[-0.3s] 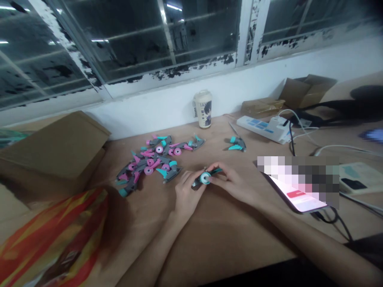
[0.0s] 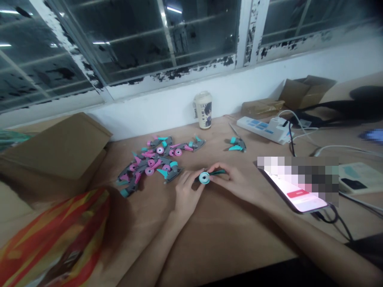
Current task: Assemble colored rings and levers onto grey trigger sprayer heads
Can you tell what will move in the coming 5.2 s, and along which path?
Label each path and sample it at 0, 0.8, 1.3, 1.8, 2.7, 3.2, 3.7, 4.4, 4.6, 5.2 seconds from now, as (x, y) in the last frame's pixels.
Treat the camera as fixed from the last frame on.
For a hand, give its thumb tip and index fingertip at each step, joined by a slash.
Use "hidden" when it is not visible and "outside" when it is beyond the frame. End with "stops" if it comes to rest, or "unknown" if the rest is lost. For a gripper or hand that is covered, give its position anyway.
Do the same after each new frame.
grey and teal trigger sprayer head: (206, 177) (209, 178) (215, 159) (229, 153) stops
grey and teal trigger sprayer head: (171, 171) (171, 171) (171, 171) (176, 172) (213, 177) (210, 180) (209, 181) (210, 177) stops
left hand: (204, 181)/(206, 173) (204, 183)/(209, 174) (197, 174)/(186, 161) (184, 172)/(177, 166) (204, 183)/(209, 172) (204, 186)/(211, 174) (206, 184)/(210, 176) (203, 182)/(204, 177) (202, 181)/(204, 181) (203, 181)/(204, 185)
right hand: (210, 177)/(208, 174) (211, 180)/(209, 175) (212, 162)/(211, 154) (198, 173)/(199, 168) (213, 178)/(204, 173) (210, 182)/(204, 179) (211, 183)/(204, 179) (211, 181)/(207, 176) stops

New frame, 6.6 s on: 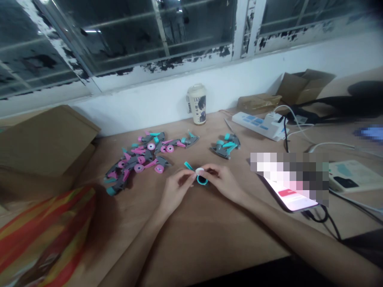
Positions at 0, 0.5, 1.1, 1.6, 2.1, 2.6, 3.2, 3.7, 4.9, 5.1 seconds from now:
small white gasket disc: (199, 171) (203, 164) (202, 176) (203, 179) (201, 179) (201, 180) (201, 180) hidden hidden (196, 177)
left hand: (193, 177)/(196, 176) (202, 182)/(200, 174) (203, 184)/(200, 176) (205, 186)/(203, 179) (205, 186)/(202, 179) (204, 187)/(203, 180) (204, 187)/(204, 180) (202, 186)/(203, 179) (198, 182)/(200, 178) (196, 182)/(196, 176)
right hand: (200, 172)/(197, 175) (205, 163)/(200, 168) (203, 175)/(202, 175) (201, 177)/(205, 178) (205, 177)/(201, 179) (206, 180)/(204, 179) (205, 180)/(204, 180) (202, 181)/(201, 182) (201, 181)/(198, 178) (201, 187)/(196, 174)

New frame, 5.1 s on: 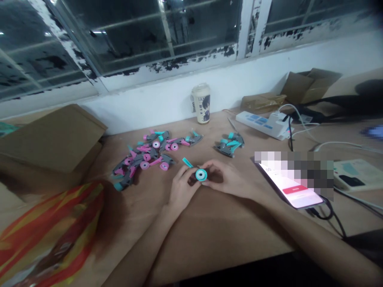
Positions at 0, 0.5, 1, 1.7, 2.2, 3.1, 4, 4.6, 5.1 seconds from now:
grey and teal trigger sprayer head: (199, 174) (200, 175) (218, 158) stops
grey and pink trigger sprayer head: (164, 162) (164, 162) (165, 163) (207, 177) (210, 183) (211, 184) (212, 182) (213, 182) (215, 178)
left hand: (201, 178)/(201, 173) (201, 180)/(200, 173) (175, 168)/(165, 159) (206, 179)/(205, 176) (202, 184)/(208, 180) (205, 187)/(207, 184) (203, 184)/(204, 179) (202, 184)/(204, 187) (190, 175)/(191, 177)
right hand: (206, 183)/(201, 170) (202, 185)/(196, 173) (223, 164)/(217, 151) (206, 181)/(203, 164) (203, 188)/(201, 166) (209, 189)/(201, 166) (209, 187)/(205, 177) (211, 185)/(206, 176) (209, 180)/(209, 173)

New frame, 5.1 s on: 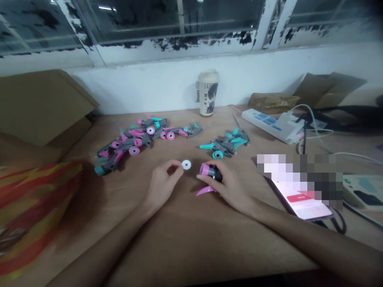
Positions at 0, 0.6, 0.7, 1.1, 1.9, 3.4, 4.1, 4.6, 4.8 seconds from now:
grey and pink trigger sprayer head: (210, 175) (207, 179) (206, 180) (207, 180) (207, 181) (208, 189) (205, 186) (215, 162) (218, 157)
small white gasket disc: (186, 164) (195, 175) (195, 177) (197, 176) (198, 177) (201, 184) hidden hidden hidden
left hand: (183, 168)/(184, 171) (192, 176)/(193, 182) (192, 175)/(194, 183) (195, 174)/(194, 183) (195, 181)/(197, 178) (200, 192)/(201, 181) (200, 189)/(204, 181) (176, 162)/(178, 155) (173, 147)/(171, 137)
right hand: (203, 176)/(204, 169) (200, 185)/(196, 170) (200, 185)/(195, 171) (200, 185)/(195, 171) (201, 185)/(195, 172) (202, 188)/(196, 185) (201, 184)/(195, 178) (213, 163)/(211, 150) (217, 157)/(216, 146)

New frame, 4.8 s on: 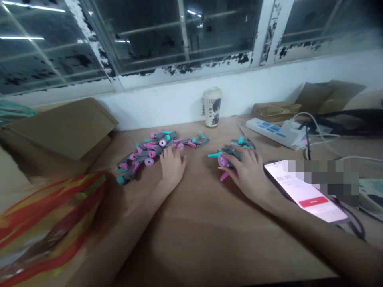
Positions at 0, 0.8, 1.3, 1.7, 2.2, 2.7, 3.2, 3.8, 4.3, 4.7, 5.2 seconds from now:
grey and pink trigger sprayer head: (226, 164) (245, 154) stops
grey and pink trigger sprayer head: (183, 144) (196, 169) (213, 185) (213, 188) stops
left hand: (184, 157)/(181, 148) (193, 170)/(189, 167) (207, 187)/(211, 181) (207, 191)/(210, 185) (201, 195)/(210, 186) (203, 194)/(210, 187) (205, 188)/(209, 184) (202, 193)/(210, 184) (208, 192)/(210, 186) (201, 193)/(207, 183) (202, 193)/(203, 186)
right hand: (225, 164)/(223, 154) (211, 187)/(213, 157) (215, 188)/(205, 175) (214, 190)/(207, 182) (215, 191)/(208, 183) (217, 191)/(209, 184) (215, 192)/(208, 183) (216, 190)/(209, 184) (216, 191)/(209, 183) (211, 195)/(204, 179) (210, 214)/(208, 181)

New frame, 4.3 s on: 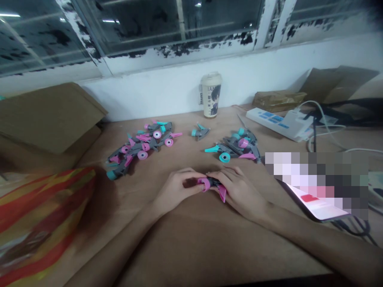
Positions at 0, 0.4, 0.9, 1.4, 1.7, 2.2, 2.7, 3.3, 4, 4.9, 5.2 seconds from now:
grey and pink trigger sprayer head: (211, 184) (209, 186) (211, 186) (212, 187) (215, 187) (215, 187) (220, 186) (216, 189) (216, 189) (215, 191) (216, 192)
small white gasket disc: hidden hidden hidden hidden hidden hidden (188, 164) (205, 181) (206, 176) (209, 185) (211, 186)
left hand: (205, 188)/(208, 181) (198, 189)/(204, 178) (199, 188)/(200, 181) (198, 182)/(202, 184) (201, 185)/(204, 188) (203, 187)/(204, 189) (184, 167)/(185, 169) (203, 180)/(201, 176) (204, 177)/(208, 188) (209, 186)/(207, 184) (208, 187)/(208, 187)
right hand: (214, 186)/(206, 178) (208, 190)/(201, 174) (207, 211)/(205, 176) (212, 186)/(205, 176) (209, 190)/(206, 177) (207, 190)/(205, 176) (210, 189)/(212, 179) (211, 192)/(207, 178) (210, 191)/(209, 177) (210, 196)/(207, 180) (210, 195)/(207, 180)

